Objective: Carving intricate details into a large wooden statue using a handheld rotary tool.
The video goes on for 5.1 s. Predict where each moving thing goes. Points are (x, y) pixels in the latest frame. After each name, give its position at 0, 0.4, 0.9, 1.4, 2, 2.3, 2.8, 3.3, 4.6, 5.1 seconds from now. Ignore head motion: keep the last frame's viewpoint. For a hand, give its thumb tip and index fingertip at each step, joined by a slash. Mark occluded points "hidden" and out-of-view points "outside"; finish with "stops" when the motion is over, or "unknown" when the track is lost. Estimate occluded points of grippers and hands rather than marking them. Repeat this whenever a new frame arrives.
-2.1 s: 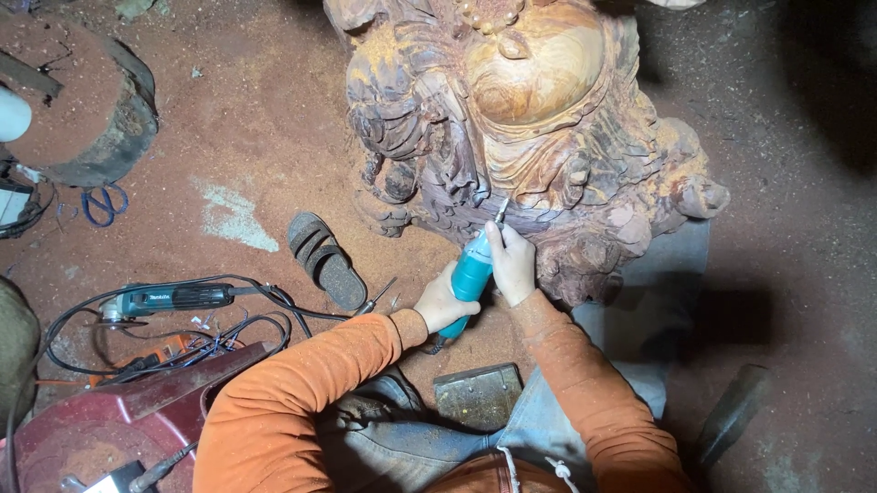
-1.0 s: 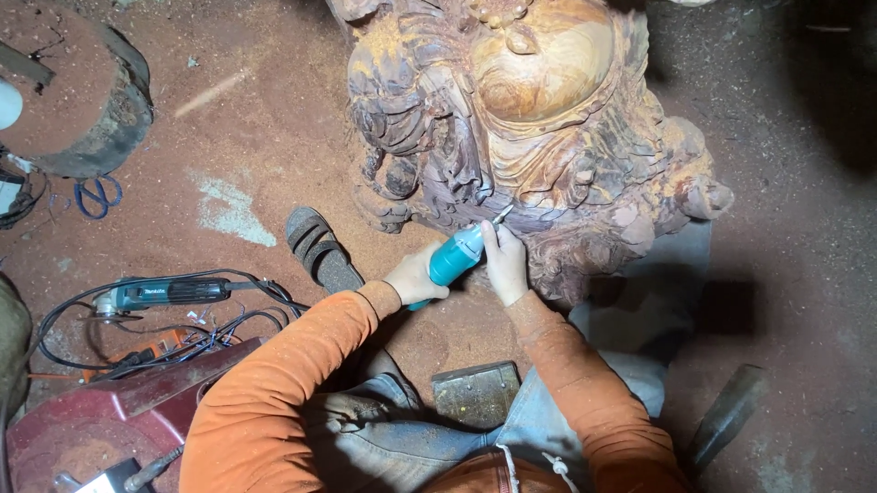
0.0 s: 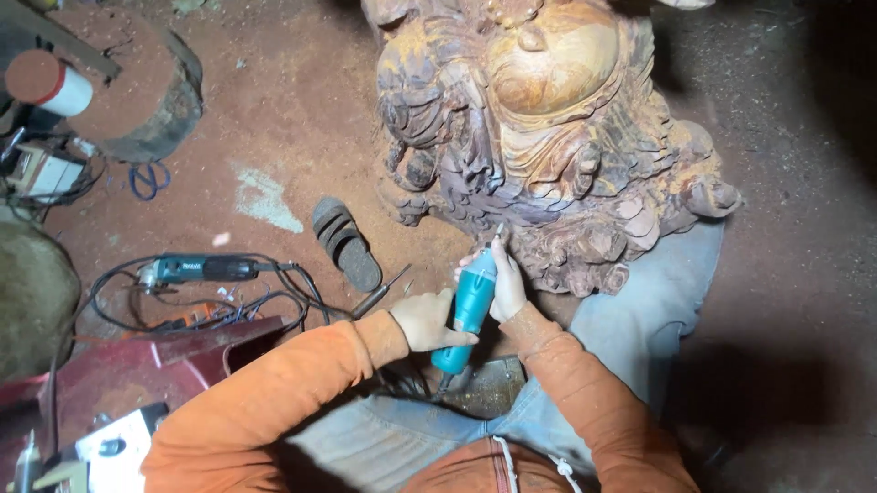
teal rotary carving tool: (473, 301) (476, 336) (489, 301) (464, 283) (470, 264) (473, 262) (465, 258) stops
left hand: (471, 339)/(452, 306) outside (462, 406)/(462, 389) (479, 281)/(465, 268) (480, 261)/(484, 268) (480, 261)/(483, 273) (478, 258)/(482, 268) (476, 257)/(476, 265) (475, 258)/(470, 254) (481, 255)/(477, 259)
right hand: (497, 239)/(478, 258) (490, 261)/(470, 283) (501, 251)/(485, 273) (469, 220)/(463, 226) (475, 207)/(469, 216) (476, 208)/(471, 217) (466, 202)/(460, 210) (469, 201)/(462, 210) (473, 195)/(465, 204) (476, 196)/(469, 205)

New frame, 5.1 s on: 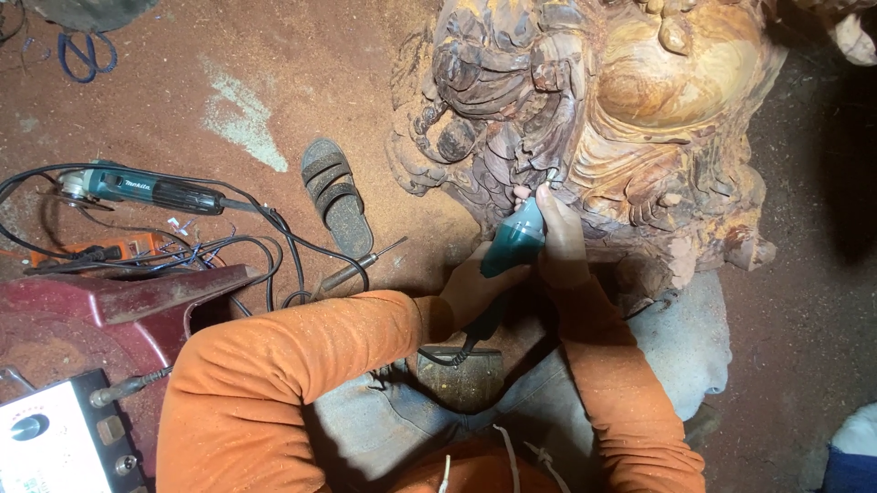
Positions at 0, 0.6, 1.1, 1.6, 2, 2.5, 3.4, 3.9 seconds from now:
teal rotary carving tool: (508, 252) (507, 253) (505, 255) (500, 253) (492, 252) (492, 249) (469, 231) (468, 234)
left hand: (541, 264)/(514, 254) (540, 261)/(512, 257) (535, 268)/(510, 262) (534, 270)/(506, 258) (518, 263)/(496, 248) (518, 263)/(497, 247) (489, 248)/(473, 213) (486, 254)/(470, 222)
right hand: (541, 186)/(519, 188) (538, 186)/(516, 189) (530, 193)/(516, 191) (525, 194)/(511, 192) (518, 195)/(506, 194) (518, 195)/(506, 191) (513, 176)/(496, 194) (505, 186)/(486, 195)

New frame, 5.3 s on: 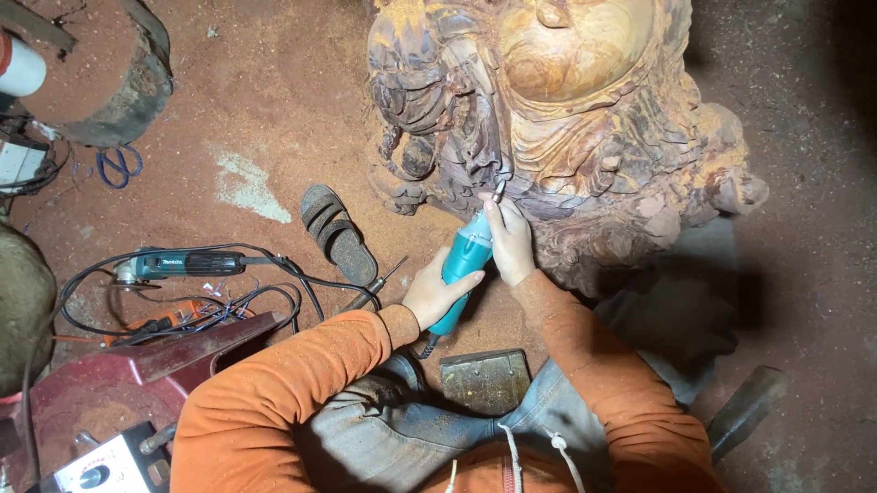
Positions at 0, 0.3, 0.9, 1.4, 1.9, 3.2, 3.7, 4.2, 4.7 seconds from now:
teal rotary carving tool: (466, 262) (465, 260) (473, 268) (498, 290) (533, 282) (530, 285) (526, 284) (514, 284) (508, 280)
left hand: (488, 273)/(467, 256) (485, 275)/(465, 256) (493, 287)/(476, 261) (522, 317)/(499, 271) (577, 312)/(538, 237) (567, 312)/(536, 234) (561, 315)/(533, 239) (541, 316)/(522, 240) (525, 314)/(520, 237)
right hand: (488, 202)/(477, 198) (487, 204)/(475, 204) (499, 218)/(488, 223) (537, 234)/(515, 245) (567, 223)/(537, 224) (561, 224)/(532, 226) (555, 227)/(533, 227) (549, 231)/(526, 229) (552, 235)/(525, 233)

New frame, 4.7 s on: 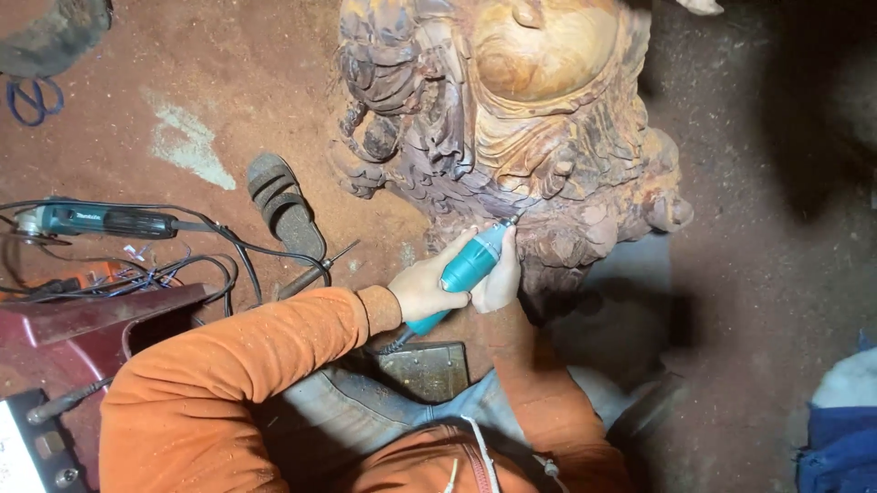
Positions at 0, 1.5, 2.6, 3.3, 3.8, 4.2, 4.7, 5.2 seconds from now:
teal rotary carving tool: (466, 268) (466, 247) (432, 260) (435, 260) (430, 245) (428, 238) stops
left hand: (479, 302)/(481, 227) (473, 283)/(495, 211) (452, 284)/(441, 220) (432, 263)/(404, 225) (438, 251)/(417, 208) (441, 245)/(421, 201) stops
right hand: (512, 229)/(487, 225) (525, 205)/(502, 196) (473, 208)/(456, 207) (432, 199)/(444, 209) (437, 190)/(447, 198) (433, 186)/(436, 192) (429, 182)/(435, 188) (435, 175)/(436, 181)

